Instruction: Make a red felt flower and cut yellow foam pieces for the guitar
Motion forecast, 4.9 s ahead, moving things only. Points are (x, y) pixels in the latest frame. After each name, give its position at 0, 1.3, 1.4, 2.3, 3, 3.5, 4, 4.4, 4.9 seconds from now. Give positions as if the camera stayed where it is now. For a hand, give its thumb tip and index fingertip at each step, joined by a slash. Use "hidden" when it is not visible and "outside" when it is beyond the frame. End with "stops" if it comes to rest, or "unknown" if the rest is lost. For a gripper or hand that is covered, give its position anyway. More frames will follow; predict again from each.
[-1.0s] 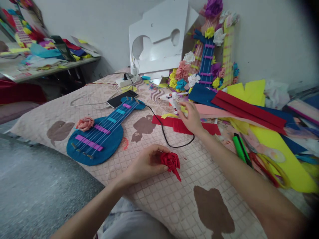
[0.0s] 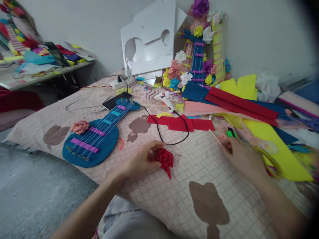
thin wooden stick: (223, 145) (182, 169) (178, 175) (173, 175) (170, 175) stops
left hand: (160, 165)/(165, 148) (159, 170)/(156, 154) (163, 178)/(163, 161) (167, 178)/(170, 174) (166, 176)/(170, 175) (167, 177)/(169, 177) (166, 175)/(167, 178) (167, 178)/(171, 177) (167, 178)/(170, 176)
right hand: (222, 145)/(224, 146) (188, 172)/(184, 174) (184, 176)/(181, 178) (179, 177)/(174, 177) (173, 176)/(171, 176) (174, 176)/(170, 177) (172, 177)/(170, 178) (172, 177)/(170, 177) (174, 177)/(171, 180)

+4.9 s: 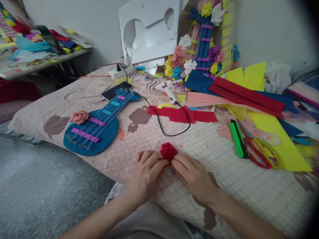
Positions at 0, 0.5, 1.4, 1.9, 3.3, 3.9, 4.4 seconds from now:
red paper flower: (168, 151) (169, 152) (169, 153) (169, 153) (161, 150) stops
white hot glue gun: (166, 88) (166, 88) (166, 88) (166, 88) (166, 88) (183, 81) (210, 156)
thin wooden stick: (169, 164) (169, 165) (174, 164) (176, 164) hidden hidden (204, 129)
left hand: (167, 166)/(170, 164) (167, 165)/(170, 162) (168, 163)/(170, 163) (165, 163)/(169, 163) (156, 156)/(160, 159) stops
right hand: (174, 166)/(171, 168) (176, 166)/(171, 167) (175, 166)/(172, 166) (180, 166)/(178, 167) (174, 100)/(177, 95) (177, 92)/(179, 99) (200, 164)/(204, 163)

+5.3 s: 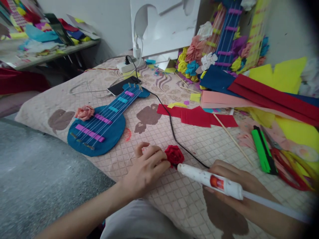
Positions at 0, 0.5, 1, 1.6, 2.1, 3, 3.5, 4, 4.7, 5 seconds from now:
red paper flower: (174, 155) (175, 155) (175, 155) (175, 154) (175, 154) (172, 147) (155, 121) (154, 118) (161, 124) (169, 130)
white hot glue gun: (212, 181) (211, 180) (219, 183) (230, 187) (233, 188) (251, 137) (190, 77) (179, 76) stops
left hand: (167, 164)/(171, 167) (168, 163)/(171, 166) (170, 163)/(172, 165) (170, 162)/(174, 164) (170, 161)/(176, 147) (165, 154)/(175, 134) (153, 128)/(157, 107) (153, 125)/(153, 103) (157, 133)/(160, 110) (165, 138)/(168, 114)
right hand: (207, 187)/(214, 191) (207, 185)/(218, 191) (210, 189)/(220, 192) (218, 192)/(224, 195) (219, 191)/(224, 195) (232, 147)/(232, 151) (185, 85)/(186, 87) (175, 81)/(177, 82) (180, 103)/(178, 104) (181, 135)/(173, 116)

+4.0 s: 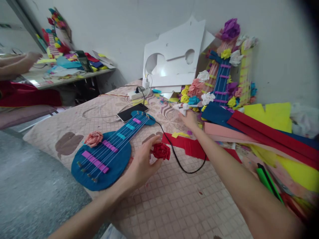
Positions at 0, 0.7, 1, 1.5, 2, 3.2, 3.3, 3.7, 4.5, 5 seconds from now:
red paper flower: (161, 151) (168, 159) (177, 168) (189, 170) (186, 161) (181, 125) (181, 125) (181, 127) (175, 123) (178, 126)
left hand: (160, 159)/(161, 138) (164, 168)/(168, 145) (172, 175)/(177, 151) (183, 177)/(193, 155) (184, 168)/(188, 145) (183, 130)/(178, 116) (182, 131)/(178, 116) (183, 132)/(180, 117) (176, 127)/(172, 113) (181, 131)/(176, 115)
right hand: (180, 112)/(181, 112) (186, 139)/(184, 138) (188, 174)/(180, 152) (225, 175)/(223, 181) outside (238, 169)/(239, 176) (241, 170)/(243, 182) (233, 179)/(230, 165) (240, 179)/(236, 178) (242, 174)/(236, 172)

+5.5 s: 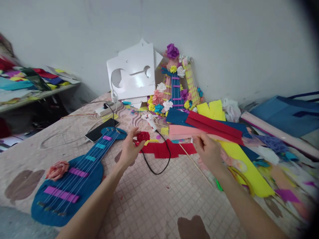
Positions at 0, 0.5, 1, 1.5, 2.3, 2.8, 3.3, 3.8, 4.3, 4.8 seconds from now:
red paper flower: (143, 137) (142, 136) (137, 134) (142, 135) stops
small yellow foam piece: (164, 131) (164, 131) (162, 130) (170, 133) (172, 160) (172, 161) (172, 164) (173, 167) (175, 169) (176, 169)
left hand: (144, 141)/(139, 128) (143, 140)/(137, 128) (138, 137)/(134, 126) (142, 140)/(139, 128) (142, 141)/(145, 130) (174, 168)/(171, 158) (168, 163)/(166, 163) (169, 166)/(167, 167) (174, 169)/(169, 169) (173, 165)/(170, 172)
right hand: (194, 138)/(195, 143) (185, 133)/(184, 134) (166, 133)/(164, 134) (173, 131)/(174, 131) (176, 161)/(175, 161) (176, 163)/(176, 164) (177, 165)/(178, 167) (180, 167)/(179, 172) (179, 170)/(182, 174) (183, 169)/(186, 174)

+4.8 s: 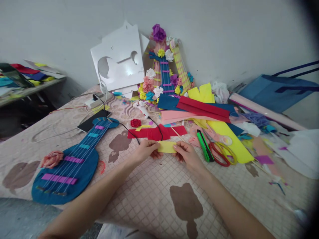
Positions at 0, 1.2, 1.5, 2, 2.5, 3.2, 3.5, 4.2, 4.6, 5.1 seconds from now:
small yellow foam piece: (167, 147) (164, 152) (164, 151) (164, 152) (166, 159) (166, 167) (164, 155) (163, 153) (162, 156) (161, 150)
red and yellow scissors: (216, 149) (216, 150) (216, 150) (221, 149) (193, 143) (179, 154) stops
left hand: (163, 143)/(161, 151) (164, 147)/(160, 150) (164, 147)/(160, 150) (164, 147)/(160, 150) (168, 155)/(166, 153) (171, 167)/(167, 159) (170, 155)/(165, 157) (171, 157)/(163, 157) (171, 156)/(166, 152) (168, 152)/(164, 154)
right hand: (173, 145)/(176, 150) (211, 143)/(216, 144) (214, 149)/(223, 149) (219, 148)/(228, 154) (187, 149)/(189, 143) (168, 160)/(175, 154) (171, 158)/(177, 152) (170, 158)/(174, 153) (170, 158)/(174, 154) (170, 155)/(174, 158)

